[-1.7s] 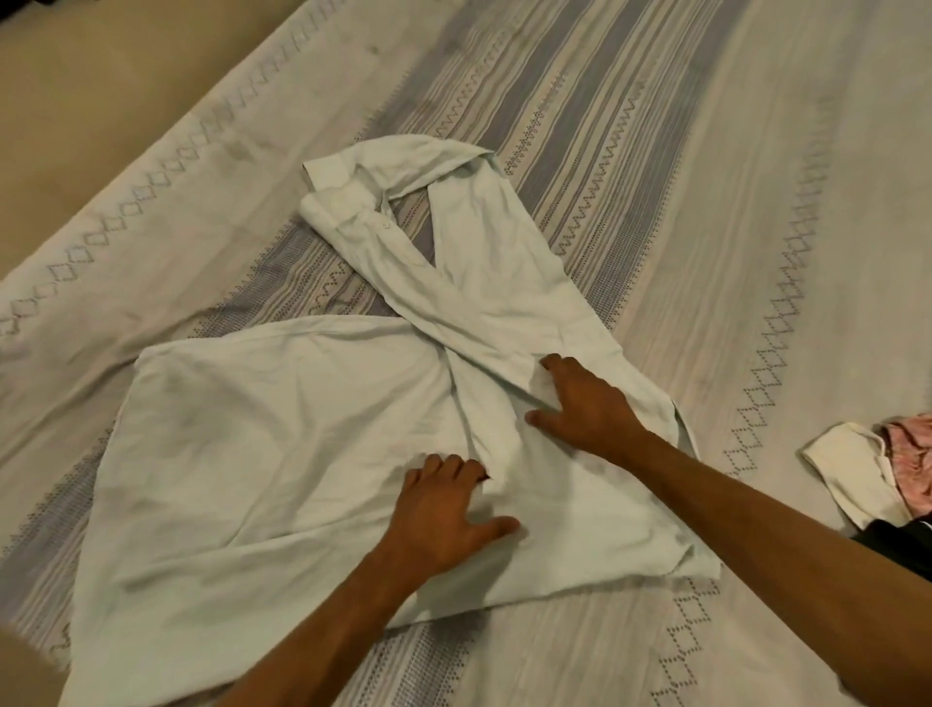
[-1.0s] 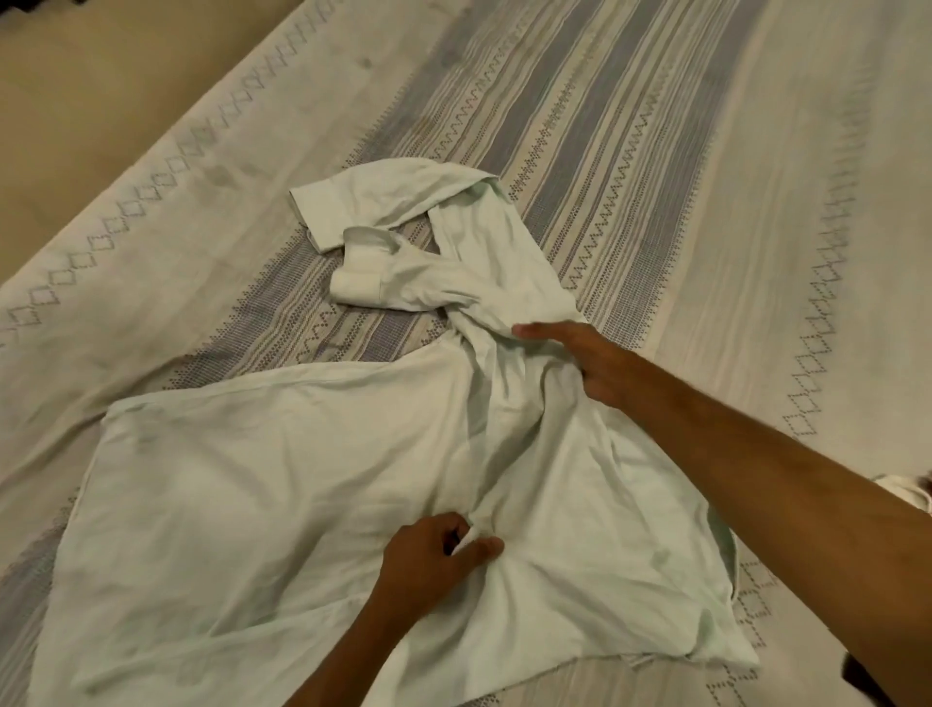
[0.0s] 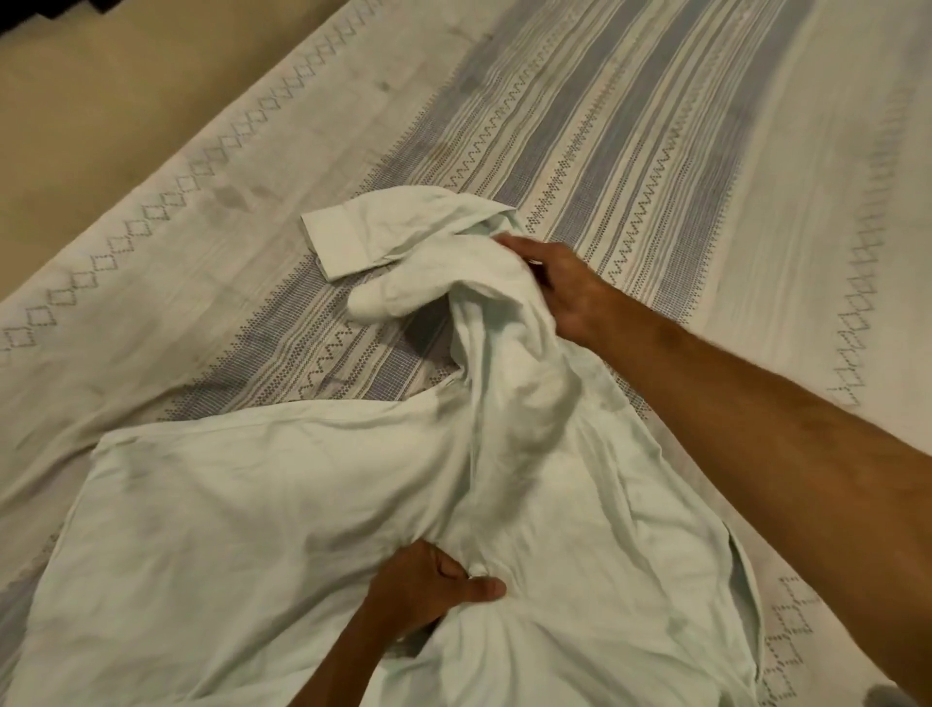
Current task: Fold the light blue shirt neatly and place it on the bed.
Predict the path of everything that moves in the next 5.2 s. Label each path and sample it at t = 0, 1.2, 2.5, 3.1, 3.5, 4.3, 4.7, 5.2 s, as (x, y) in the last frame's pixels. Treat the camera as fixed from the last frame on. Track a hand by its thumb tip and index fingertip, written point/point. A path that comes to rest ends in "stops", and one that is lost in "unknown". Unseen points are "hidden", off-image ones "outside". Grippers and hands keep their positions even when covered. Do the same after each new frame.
light blue shirt: (430, 510) (429, 524) (422, 526) (420, 537) (415, 534) (416, 551) (397, 533) (432, 575)
right hand: (488, 258)/(483, 270) (600, 215)/(590, 225) outside/(455, 690) (486, 640)/(473, 602) (537, 622)/(539, 601) (658, 641)/(673, 608) (683, 630)/(684, 619) (734, 686)/(738, 690)

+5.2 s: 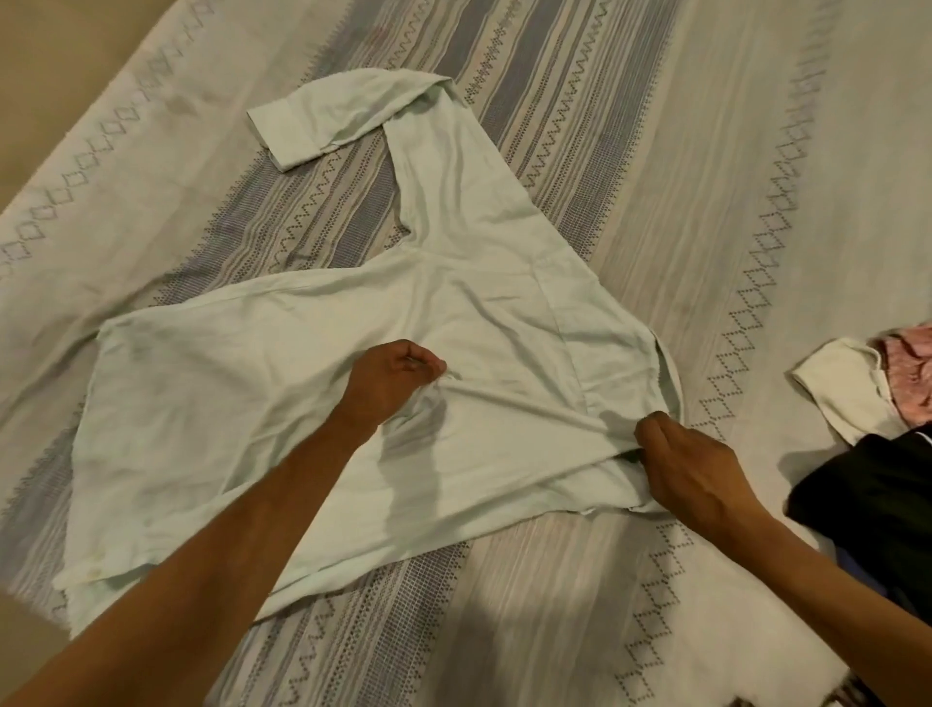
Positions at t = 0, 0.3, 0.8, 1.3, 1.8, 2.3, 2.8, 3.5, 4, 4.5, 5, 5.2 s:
light blue shirt: (408, 415) (405, 420) (408, 421) (396, 393) (395, 397) (400, 383) (391, 394) (407, 384) (391, 413) (403, 449) (401, 451) (413, 456)
left hand: (440, 368)/(434, 367) (431, 357)/(421, 358) (421, 366)/(403, 391) (371, 423)/(349, 421) (367, 573)/(367, 536) (172, 646)/(176, 574) (127, 466)/(118, 444) (154, 312)/(139, 313) (100, 392)/(91, 382) (104, 492)/(109, 495) (112, 507)/(130, 489) (113, 440)/(120, 422)
right hand: (653, 447)/(655, 448) (642, 446)/(646, 444) (645, 417)/(650, 417) (660, 486)/(669, 489) (613, 447)/(613, 416) (615, 440)/(640, 432) (559, 335)/(570, 310) (515, 184)/(531, 188) (568, 231)/(563, 218) (612, 327)/(595, 322) (502, 284)/(521, 245) (438, 293)/(454, 231)

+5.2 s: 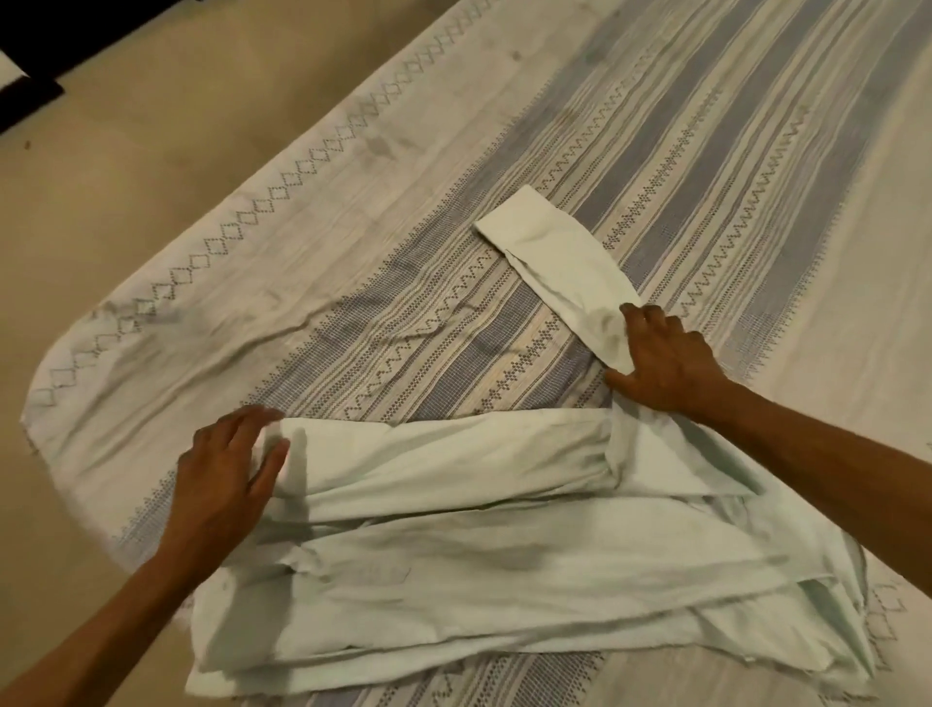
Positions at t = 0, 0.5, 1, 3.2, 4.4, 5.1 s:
light blue shirt: (539, 532) (538, 536) (538, 527) (568, 539) (539, 584) (489, 528)
left hand: (282, 452)/(283, 433) (267, 421)/(264, 425) (387, 550)/(411, 513) outside outside (229, 501)/(246, 495)
right hand: (607, 374)/(632, 317) (626, 278)/(630, 289) (703, 262)/(706, 269) outside outside (723, 511)/(704, 460)

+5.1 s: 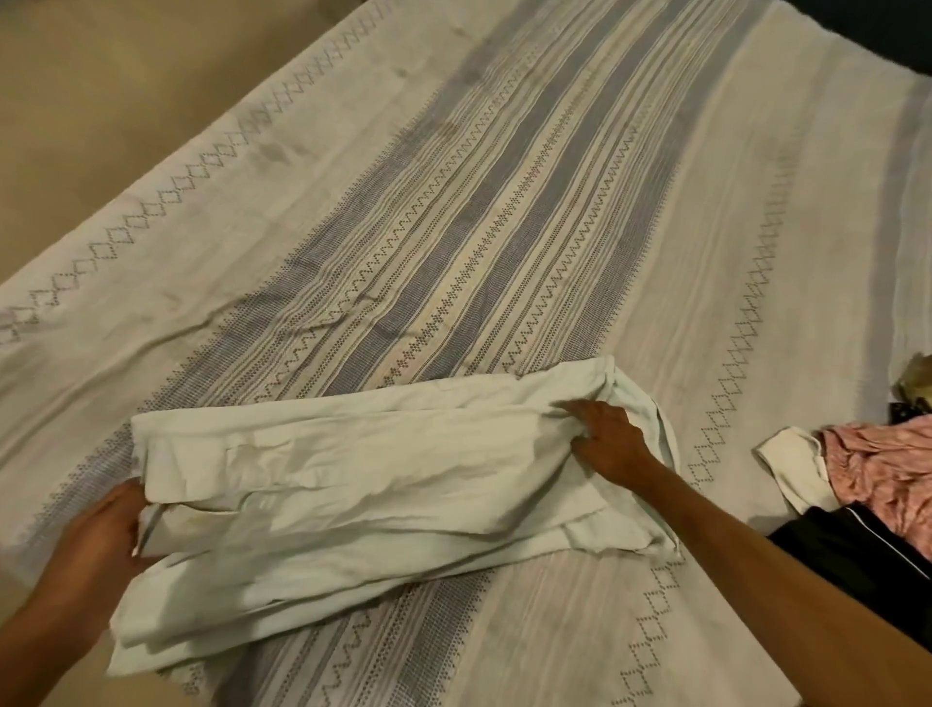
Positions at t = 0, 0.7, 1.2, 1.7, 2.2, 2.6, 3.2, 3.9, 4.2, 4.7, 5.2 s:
light blue shirt: (400, 488) (427, 487) (446, 473) (382, 495) (343, 505) (320, 509) (319, 499) (386, 473) (373, 477) (322, 509) (373, 496)
left hand: (144, 485)/(160, 485) (160, 509)/(172, 497) (79, 606)/(99, 604) (140, 637)/(143, 630) (155, 637)/(94, 628) (130, 605)/(148, 611) (254, 552)/(264, 512) (171, 504)/(176, 499) (153, 518)/(161, 533) (86, 557)/(93, 555) (174, 492)/(133, 513)
right hand: (574, 441)/(565, 408) (478, 483)/(490, 423) (386, 579)/(388, 508) (297, 648)/(306, 544) (113, 566)/(212, 464) (200, 492)/(206, 495) (225, 503)/(253, 513) (309, 477)/(332, 476) (304, 468)/(331, 470) (120, 494)/(167, 498) (205, 523)/(219, 469)

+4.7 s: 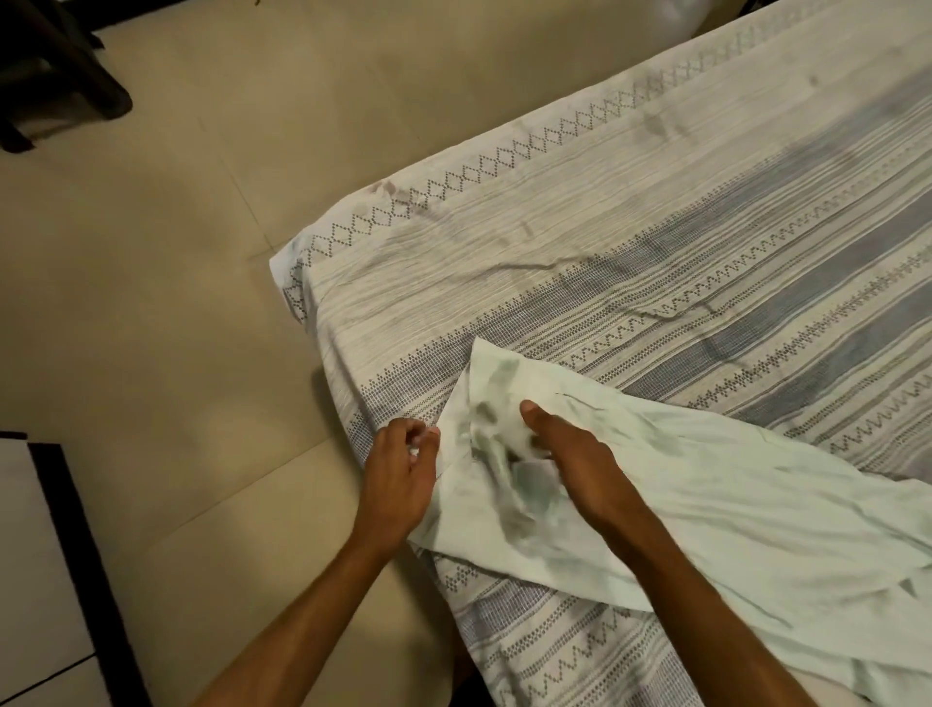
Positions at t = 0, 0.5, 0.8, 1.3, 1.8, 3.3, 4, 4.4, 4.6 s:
light blue shirt: (699, 518) (709, 522) (723, 520) (865, 582) (889, 572) (862, 583) (814, 571) (808, 567) (798, 567)
left hand: (430, 430)/(425, 429) (518, 414)/(452, 408) (512, 420)/(477, 418) (772, 500)/(764, 463) (836, 542)/(814, 501) (768, 538)/(753, 502) (716, 488)/(666, 471) (716, 496)/(670, 475) (715, 505)/(675, 475)
right hand: (540, 406)/(529, 421) (518, 453)/(535, 409) (523, 466)/(538, 418) (778, 490)/(708, 482) (868, 537)/(815, 524) (819, 517)/(815, 491) (815, 533)/(802, 517) (823, 549)/(834, 544) (915, 643)/(923, 603)

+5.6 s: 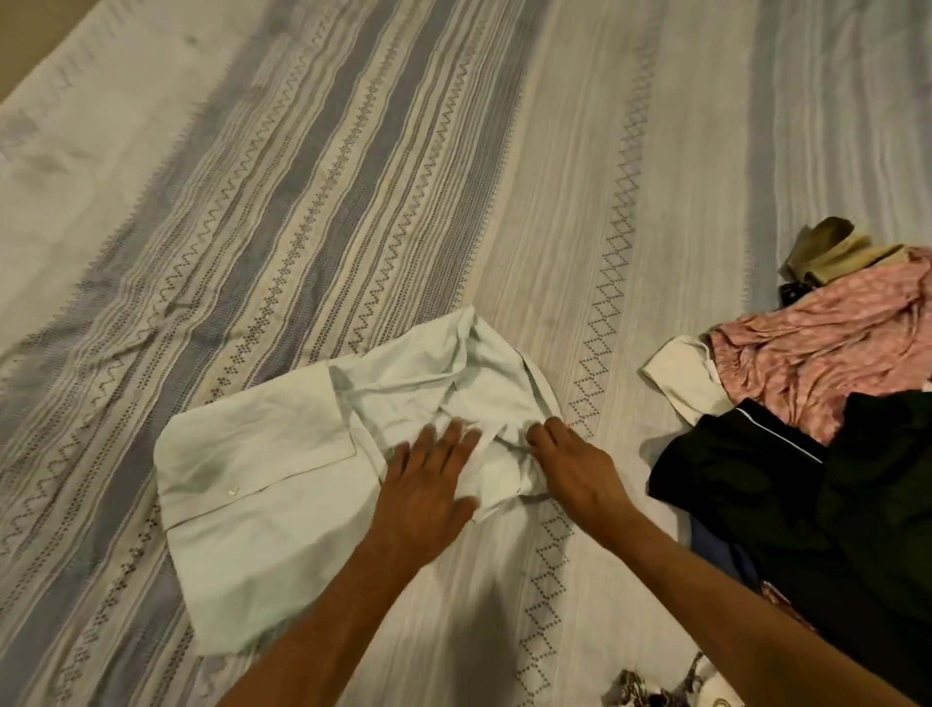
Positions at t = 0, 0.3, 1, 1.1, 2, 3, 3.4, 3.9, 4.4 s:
light blue shirt: (357, 466) (358, 462) (366, 451) (360, 456) (343, 465) (482, 403) (483, 421) (478, 334) (469, 467)
left hand: (478, 495)/(467, 426) (479, 512)/(477, 453) (256, 473)/(196, 451) (209, 488)/(139, 507) (182, 459)/(173, 467) (366, 401)/(359, 415) (434, 401)/(424, 399) (558, 397)/(540, 350) (329, 547)/(311, 527)
right hand: (536, 463)/(536, 444) (532, 442)/(524, 422) (455, 409)/(464, 385) (452, 349)/(464, 362) (404, 408)/(408, 382) (552, 375)/(548, 376) (541, 420)/(543, 404) (548, 353)/(480, 342) (535, 452)/(493, 422)

